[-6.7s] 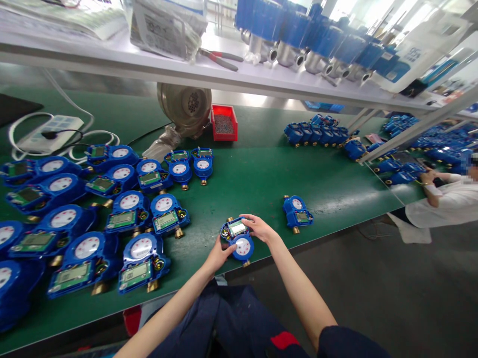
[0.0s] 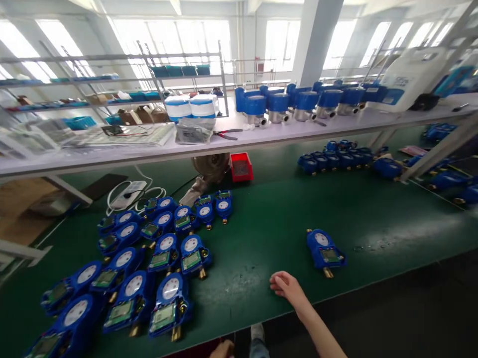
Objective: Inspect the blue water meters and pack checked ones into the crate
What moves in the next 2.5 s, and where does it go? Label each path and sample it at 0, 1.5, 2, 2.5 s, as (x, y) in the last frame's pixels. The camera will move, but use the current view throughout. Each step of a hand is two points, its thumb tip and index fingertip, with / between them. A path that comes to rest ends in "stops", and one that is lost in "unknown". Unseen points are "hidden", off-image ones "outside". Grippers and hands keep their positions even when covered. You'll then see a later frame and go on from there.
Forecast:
blue water meter: (325, 251) (296, 250) (252, 252) (249, 244)
left hand: (233, 325)/(232, 321) (234, 304)/(231, 318) (231, 306)/(228, 318) (228, 309)/(228, 316)
right hand: (277, 271)/(276, 273) (299, 244)/(285, 242) (252, 243)/(250, 247) (246, 234)/(248, 243)

